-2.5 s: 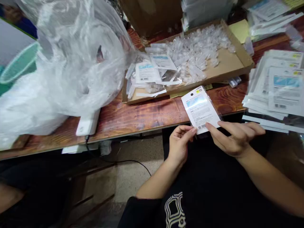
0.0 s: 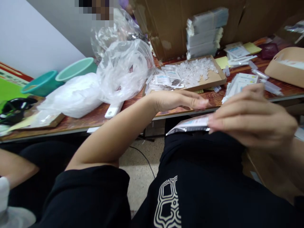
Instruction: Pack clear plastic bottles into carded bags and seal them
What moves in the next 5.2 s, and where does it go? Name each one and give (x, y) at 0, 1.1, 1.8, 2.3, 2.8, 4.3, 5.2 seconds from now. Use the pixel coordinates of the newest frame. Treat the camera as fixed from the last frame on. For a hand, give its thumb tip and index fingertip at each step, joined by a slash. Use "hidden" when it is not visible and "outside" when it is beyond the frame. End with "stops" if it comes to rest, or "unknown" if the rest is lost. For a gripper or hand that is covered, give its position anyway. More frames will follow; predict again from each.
carded bag of clear bottles: (191, 125) (212, 127) (221, 126) hidden hidden hidden hidden
carded bag of clear bottles: (161, 80) (161, 80) (161, 80) (161, 80) (162, 82) (200, 130) (202, 142)
left hand: (204, 108)/(198, 94) (212, 131)/(207, 124) (219, 130)/(214, 121) (215, 114)/(213, 102) (164, 79)/(163, 77) (175, 106)/(189, 108) (193, 136)/(192, 135)
right hand: (214, 128)/(207, 136) (239, 112)/(226, 114) (251, 109)/(231, 109) unknown

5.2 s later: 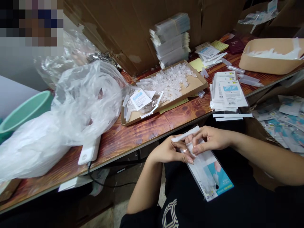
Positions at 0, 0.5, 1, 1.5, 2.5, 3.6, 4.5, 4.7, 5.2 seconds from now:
carded bag of clear bottles: (207, 166) (193, 136) (191, 118) (189, 117) (187, 114) (194, 110) (194, 112) (193, 113) (188, 116)
left hand: (195, 167)/(193, 162) (177, 119)/(180, 115) (183, 116)/(186, 112) (181, 133)/(183, 127) (192, 132)/(191, 136) (187, 130)/(187, 129) (183, 131)/(186, 126) (182, 132)/(187, 128) (179, 135)/(186, 132)
right hand: (191, 156)/(196, 156) (193, 115)/(184, 111) (198, 108)/(192, 110) (199, 127)/(198, 129) (194, 136)/(196, 138) (277, 22)/(293, 36) (208, 126)/(206, 122) (207, 129)/(203, 126) (201, 130)/(200, 130)

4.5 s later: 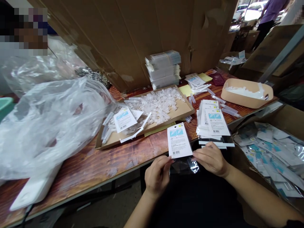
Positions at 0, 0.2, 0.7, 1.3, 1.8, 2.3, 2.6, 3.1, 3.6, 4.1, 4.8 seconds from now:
carded bag of clear bottles: (180, 144) (179, 146) (176, 148) (175, 147) (173, 147) (173, 146) (173, 146) (172, 147) (171, 179) (166, 219) outside
left hand: (168, 162)/(172, 158) (167, 164)/(172, 161) (163, 167)/(171, 164) (173, 171)/(171, 171) (172, 167)/(167, 174) (173, 164)/(165, 175) (173, 163)/(165, 174) (174, 164)/(168, 174) (170, 204)/(162, 174) (166, 214)/(161, 203) outside
right hand: (195, 156)/(193, 154) (193, 161)/(189, 159) (188, 162)/(186, 163) (190, 160)/(191, 160) (187, 158)/(190, 160) (185, 156)/(190, 158) (182, 167)/(183, 165) (180, 158)/(171, 156) (179, 182)/(174, 180) outside/(159, 201) outside/(175, 198)

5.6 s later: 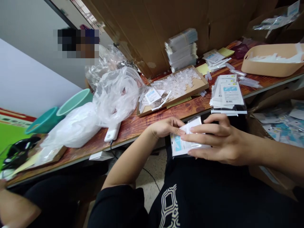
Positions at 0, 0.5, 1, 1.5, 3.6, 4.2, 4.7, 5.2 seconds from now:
carded bag of clear bottles: (189, 138) (215, 134) hidden hidden hidden hidden hidden hidden
carded bag of clear bottles: (152, 96) (152, 96) (152, 95) (156, 94) (193, 110) (195, 110) (212, 155) (214, 156)
left hand: (189, 136)/(187, 137) (220, 135)/(208, 136) (158, 98)/(156, 101) (156, 95)/(152, 101) (185, 112)/(184, 116) (187, 116)/(188, 118) (196, 132)/(195, 131) (201, 145)/(200, 142)
right hand: (199, 154)/(191, 154) (213, 123)/(216, 127) unknown

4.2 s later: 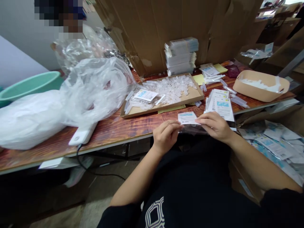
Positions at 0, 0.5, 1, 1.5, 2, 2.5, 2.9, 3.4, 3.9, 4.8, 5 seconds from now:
carded bag of clear bottles: (189, 120) (210, 196) (215, 206) (220, 211) (214, 203) (197, 148) (183, 127) (182, 132) (180, 130) (178, 129) (178, 128)
left hand: (182, 128)/(183, 130) (194, 153)/(191, 149) (199, 169)/(196, 163) (201, 156)/(197, 151) (194, 149)/(189, 143) (185, 123)/(182, 119) (173, 128)/(178, 127) (181, 146)/(178, 145) (180, 142)/(177, 143) (179, 137)/(171, 144) (179, 137)/(172, 144)
right hand: (200, 124)/(194, 125) (208, 157)/(204, 151) (204, 162)/(205, 163) (210, 161)/(207, 163) (206, 146)/(200, 145) (199, 115)/(199, 111) (189, 127)/(192, 123) (193, 143)/(197, 139) (191, 139)/(196, 137) (188, 139)/(192, 133) (186, 140)/(181, 134)

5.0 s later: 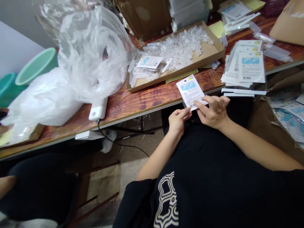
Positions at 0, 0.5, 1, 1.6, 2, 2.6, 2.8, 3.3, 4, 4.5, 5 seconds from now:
carded bag of clear bottles: (191, 92) (194, 92) (199, 108) (213, 119) (194, 129) (245, 111) (268, 109) outside hidden hidden hidden
carded bag of clear bottles: (150, 63) (150, 63) (150, 63) (150, 63) (150, 63) (150, 63) (150, 63) (150, 63) (151, 61) (156, 53) (215, 87)
left hand: (192, 106)/(184, 113) (195, 110)/(184, 110) (199, 117)/(190, 105) (212, 118)/(204, 110) (221, 123)/(215, 119) (247, 113)/(247, 103) (269, 113)/(270, 104) outside (157, 65)/(158, 64) (145, 51)/(152, 52) (199, 40)/(200, 44)
right hand: (199, 110)/(193, 103) (201, 100)/(193, 94) (205, 117)/(204, 104) (210, 108)/(210, 104) (233, 136)/(223, 144) (262, 108)/(266, 94) (298, 96)/(285, 101) outside (203, 55)/(201, 60) (164, 48)/(164, 53) (222, 24)/(224, 9)

